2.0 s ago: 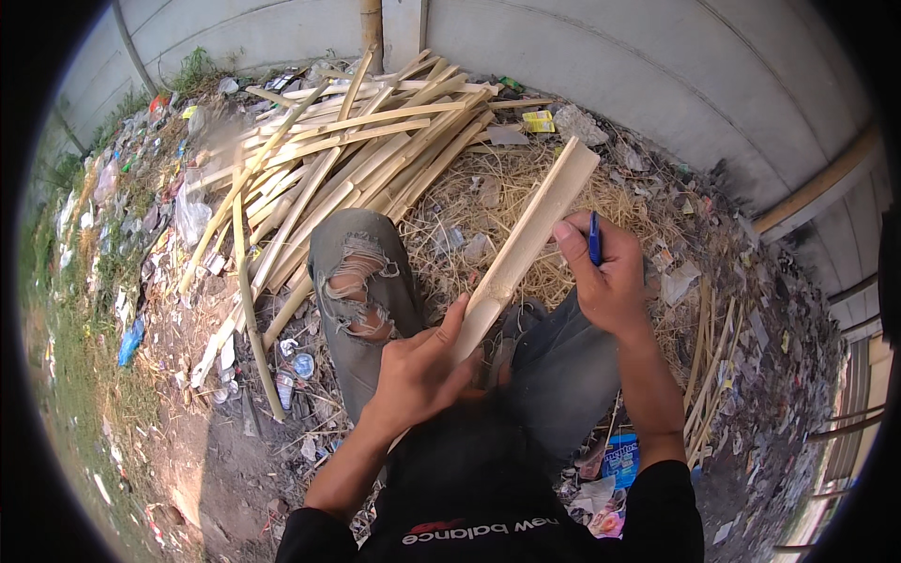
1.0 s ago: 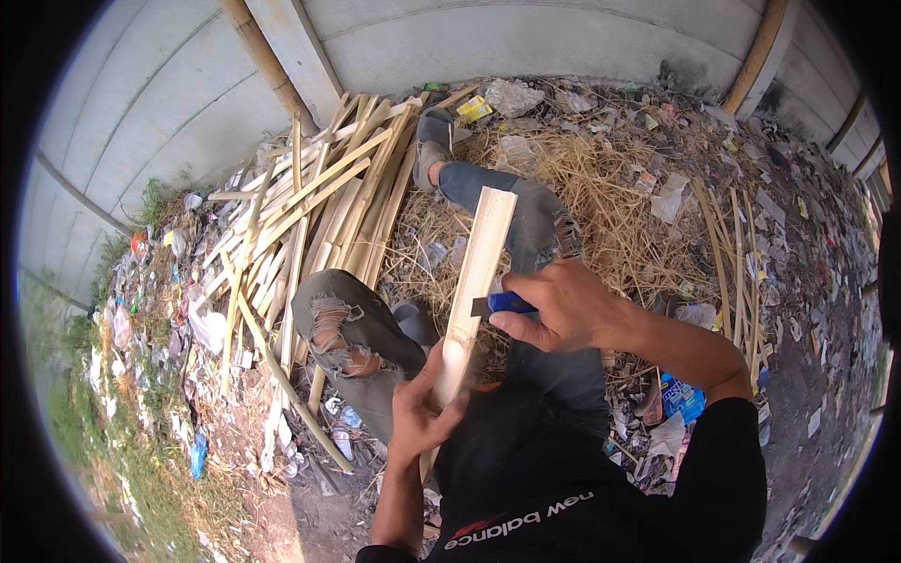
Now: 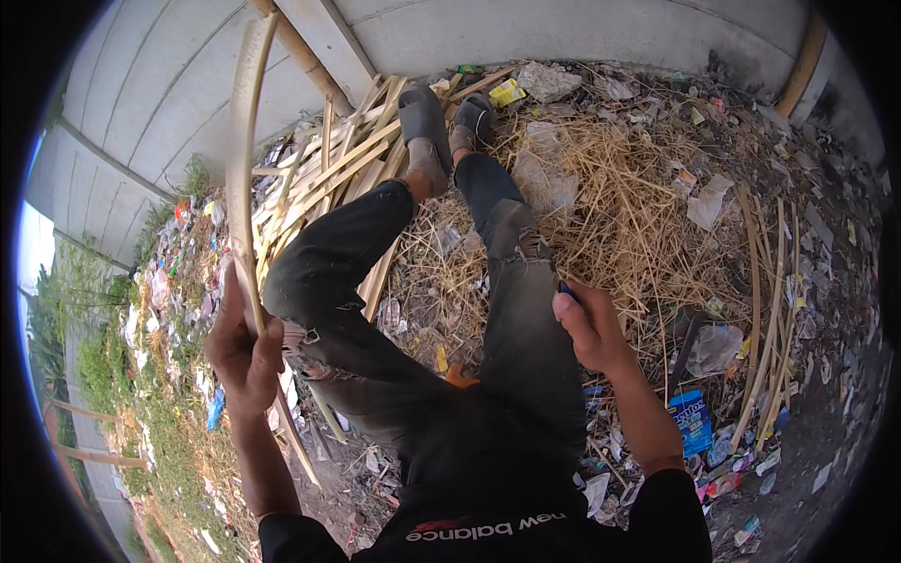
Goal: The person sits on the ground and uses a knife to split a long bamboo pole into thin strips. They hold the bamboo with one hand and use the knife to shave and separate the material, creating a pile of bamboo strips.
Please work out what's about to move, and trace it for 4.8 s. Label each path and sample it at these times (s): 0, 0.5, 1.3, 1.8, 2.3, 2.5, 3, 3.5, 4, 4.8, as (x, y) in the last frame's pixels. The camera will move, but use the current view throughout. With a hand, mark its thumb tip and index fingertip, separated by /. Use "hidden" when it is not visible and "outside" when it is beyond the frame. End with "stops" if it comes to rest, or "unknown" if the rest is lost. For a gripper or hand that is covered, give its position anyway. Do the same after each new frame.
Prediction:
long flat bamboo strip: (244, 253) (164, 303) (512, 278) (554, 247) (570, 232) (566, 235) (566, 230) (564, 235) (557, 242) (555, 248)
blue-handled knife: (566, 291) (487, 325) (554, 254) (597, 247) (565, 305) (549, 307) (546, 300) (639, 250) (547, 298) (576, 291)
left hand: (263, 323)/(228, 266) (83, 382)/(93, 360) (458, 364)/(471, 344) (482, 348)/(478, 345) (518, 314)/(510, 315) (520, 311)/(512, 309) (525, 302)/(514, 309) (507, 330)/(506, 333) (526, 310)/(518, 315) (509, 321)/(507, 328)
right hand: (554, 298)/(559, 316) (460, 336)/(471, 340) (542, 225)/(544, 229) (587, 221)/(586, 224) (555, 313)/(569, 318) (547, 321)/(565, 327) (551, 311)/(567, 307) (629, 265)/(644, 275) (555, 316)/(567, 316) (583, 306)/(595, 309)

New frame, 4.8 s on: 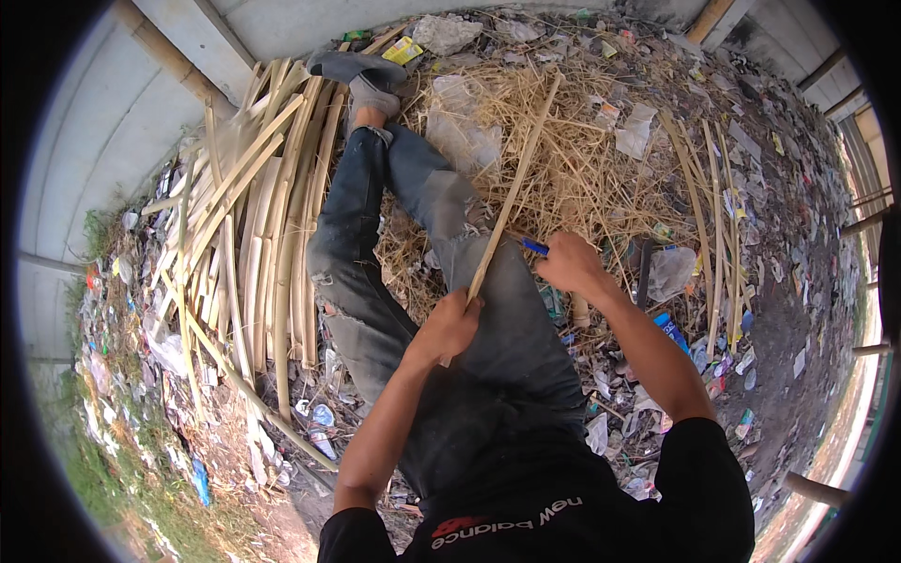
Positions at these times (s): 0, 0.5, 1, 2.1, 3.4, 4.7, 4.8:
long flat bamboo strip: (507, 208) (510, 218) (503, 226) (480, 251) (500, 231) (504, 245) (503, 246)
blue-handled knife: (535, 248) (526, 217) (517, 224) (589, 179) (495, 255) (560, 207) (567, 201)
left hand: (477, 300)/(473, 306) (478, 306)/(473, 314) (456, 328)/(450, 330) (412, 369)/(412, 386) (468, 317)/(461, 337) (439, 342)/(435, 353) (438, 343)/(434, 354)
right hand: (547, 262)/(559, 262) (530, 242)/(542, 241) (527, 238)/(539, 238) (589, 196)/(600, 201) (511, 256)/(523, 253) (541, 217)/(558, 231) (544, 209)/(555, 221)

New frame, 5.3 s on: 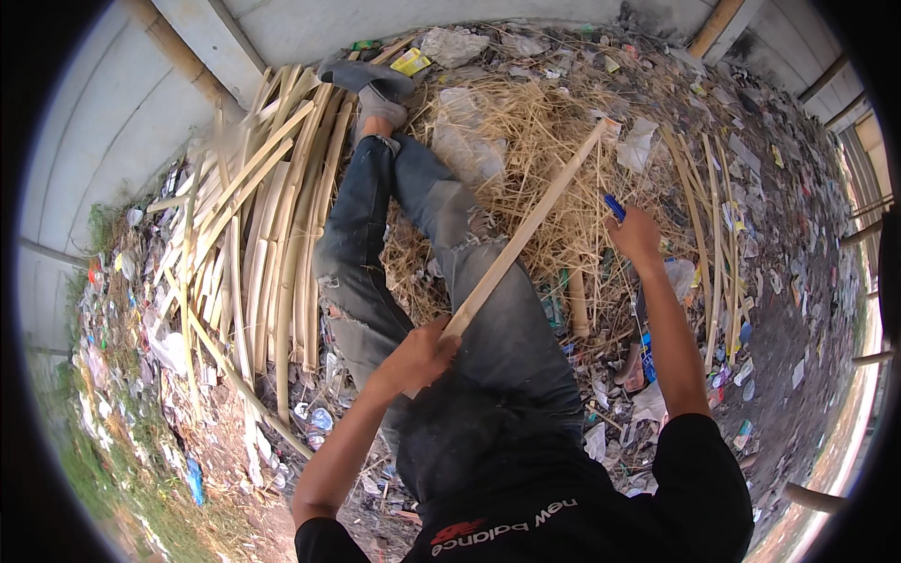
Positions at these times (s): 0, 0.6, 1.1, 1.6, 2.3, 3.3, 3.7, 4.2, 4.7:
long flat bamboo strip: (510, 253) (525, 227) (526, 252) (515, 260) (514, 256) (475, 298) (471, 309) (471, 306) (472, 302)
blue-handled knife: (614, 207) (514, 276) (565, 227) (543, 270) (515, 271) (558, 210) (630, 203) (628, 187) (605, 199)
left hand: (456, 339)/(452, 336) (489, 297)/(478, 297) (473, 342)/(461, 339) (469, 342)/(456, 338) (460, 346)/(447, 340) (371, 429)/(361, 421) (321, 462)/(315, 455) (323, 448)/(313, 451) (323, 441)/(314, 443)
right hand: (606, 220)/(620, 225) (528, 295)/(537, 291) (566, 248)/(575, 247) (549, 291)/(561, 291) (533, 284)/(543, 281) (568, 225)/(573, 226) (628, 217)/(636, 221) (617, 188)/(620, 202) (594, 194)/(605, 226)

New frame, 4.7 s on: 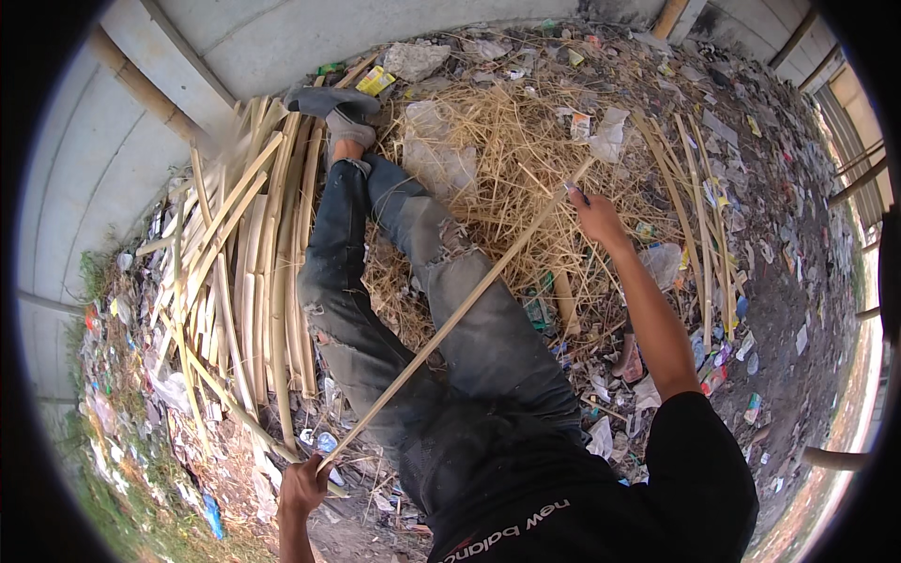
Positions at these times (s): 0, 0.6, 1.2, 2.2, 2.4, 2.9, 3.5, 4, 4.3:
long flat bamboo strip: (459, 312) (464, 311) (494, 253) (488, 240) (491, 238) (492, 235) (494, 241) (494, 252) (492, 254)
blue-handled knife: (580, 194) (519, 255) (484, 300) (491, 277) (492, 270) (499, 275) (486, 287) (506, 248) (501, 259)
left hand: (329, 464)/(321, 467) (357, 460)/(350, 465) (443, 366)/(430, 375) (429, 323)/(426, 320) (448, 333)/(427, 314) (457, 344)/(435, 324) (457, 350)/(435, 323) (440, 363)/(430, 340) (431, 368)/(422, 350)
right hand: (568, 191)/(583, 221) (504, 258)/(533, 288) (470, 303)/(502, 319) (477, 286)/(492, 290) (485, 273)/(490, 286) (489, 276)/(507, 286) (482, 281)/(511, 296) (492, 257)/(522, 278) (492, 258)/(519, 281)

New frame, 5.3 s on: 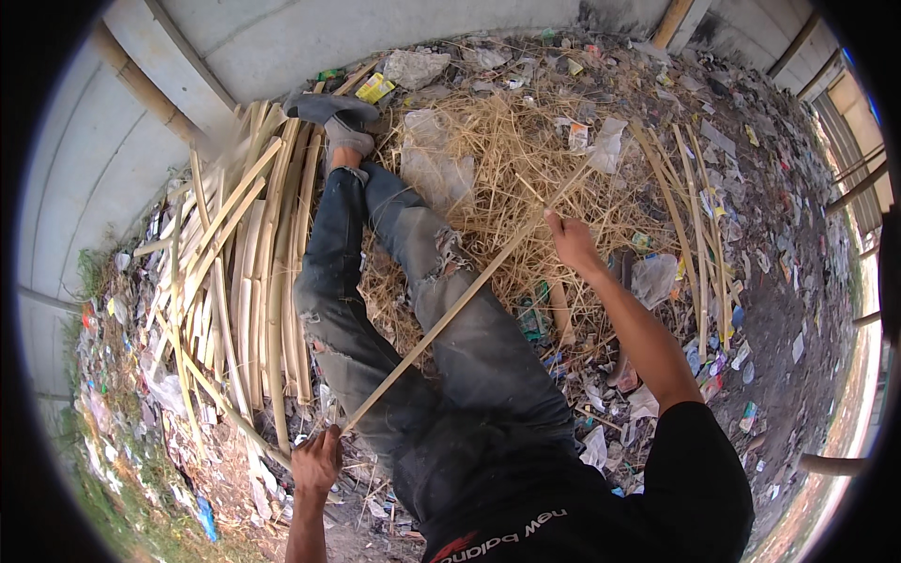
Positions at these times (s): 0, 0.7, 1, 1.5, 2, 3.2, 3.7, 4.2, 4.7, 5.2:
long flat bamboo strip: (462, 303) (446, 319) (445, 317) (423, 323) (421, 326) (426, 341) (429, 338) (435, 338) (431, 340) (419, 348)
blue-handled knife: (553, 215) (568, 217) (627, 194) (561, 216) (533, 245) (534, 241) (486, 288) (482, 302) (513, 244) (586, 191)
left hand: (334, 436)/(333, 430) (292, 460)/(289, 456) (287, 469)/(283, 461) (346, 417)/(323, 386) (418, 352)/(401, 320) (422, 353)/(424, 326) (426, 353)/(427, 325) (431, 358)/(431, 334) (421, 364)/(419, 341) (403, 380)/(393, 365)
right hand: (547, 217)/(562, 250) (562, 215)/(575, 239) (616, 185)/(617, 211) (551, 219)/(555, 225) (521, 250)/(528, 249) (512, 249)/(534, 269) (476, 294)/(505, 305) (482, 293)/(512, 306) (495, 258)/(522, 277) (576, 187)/(587, 223)

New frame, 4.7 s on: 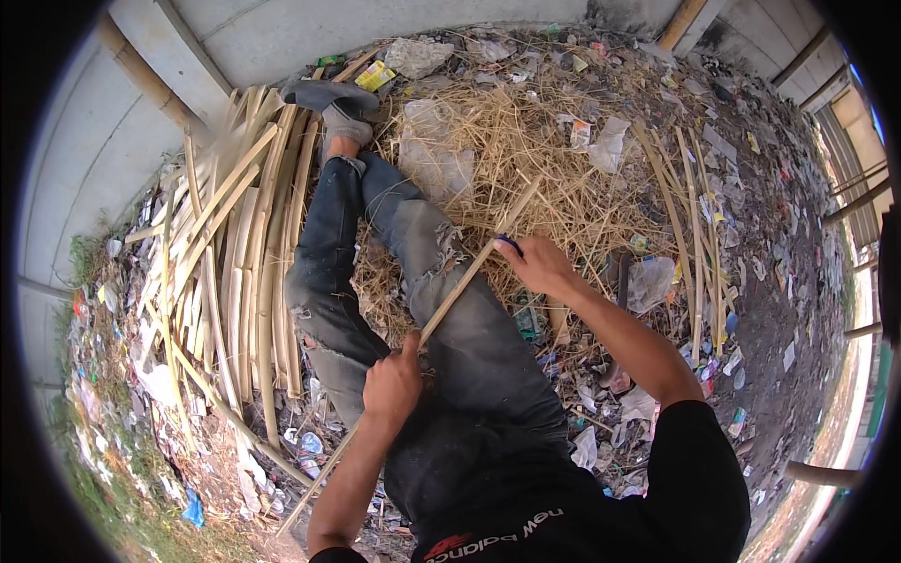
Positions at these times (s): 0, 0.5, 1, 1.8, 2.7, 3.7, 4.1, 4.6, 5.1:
long flat bamboo strip: (422, 338) (411, 347) (425, 333) (420, 347) (434, 333) (421, 379) (439, 338) (434, 346) (437, 330)
blue-handled knife: (508, 242) (584, 190) (514, 260) (506, 251) (476, 306) (604, 160) (516, 270) (577, 206) (488, 270)
left hand: (412, 363)/(411, 339) (394, 379)/(384, 363) (437, 342)/(414, 330) (434, 361)/(409, 361) (446, 317)/(437, 342) (404, 400)/(401, 423) (436, 341)/(434, 371) (436, 347)/(432, 368) (436, 334)/(431, 361)
right hand: (490, 256)/(517, 276) (574, 185)/(584, 222) (506, 262)/(520, 282) (507, 251)/(526, 268) (471, 311)/(499, 322) (595, 158)/(606, 192) (506, 275)/(528, 289) (550, 207)/(567, 236) (483, 272)/(513, 286)

